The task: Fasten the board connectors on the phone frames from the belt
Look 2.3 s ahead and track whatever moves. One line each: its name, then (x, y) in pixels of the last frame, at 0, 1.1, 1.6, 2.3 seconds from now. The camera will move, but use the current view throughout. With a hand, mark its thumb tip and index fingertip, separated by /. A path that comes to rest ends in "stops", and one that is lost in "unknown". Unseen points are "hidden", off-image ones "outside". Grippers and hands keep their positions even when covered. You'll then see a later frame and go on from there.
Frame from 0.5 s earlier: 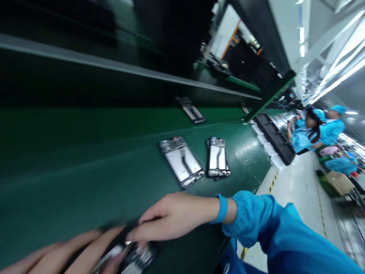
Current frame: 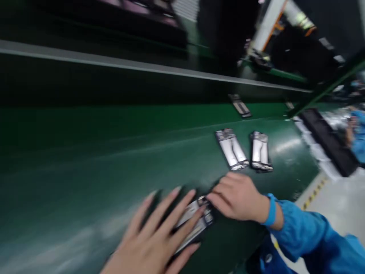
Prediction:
open phone frame with black flex cable: (182, 228) (163, 247) (168, 245) (161, 252)
thin black pry tool: hidden (211, 195) (208, 191) (202, 194)
left hand: (198, 249)/(205, 213) (191, 255)/(198, 211) (194, 251)/(194, 214) (122, 247)/(130, 250)
right hand: (201, 201)/(211, 202) (198, 196)/(212, 209) (199, 202)/(211, 215) (200, 210)/(211, 221)

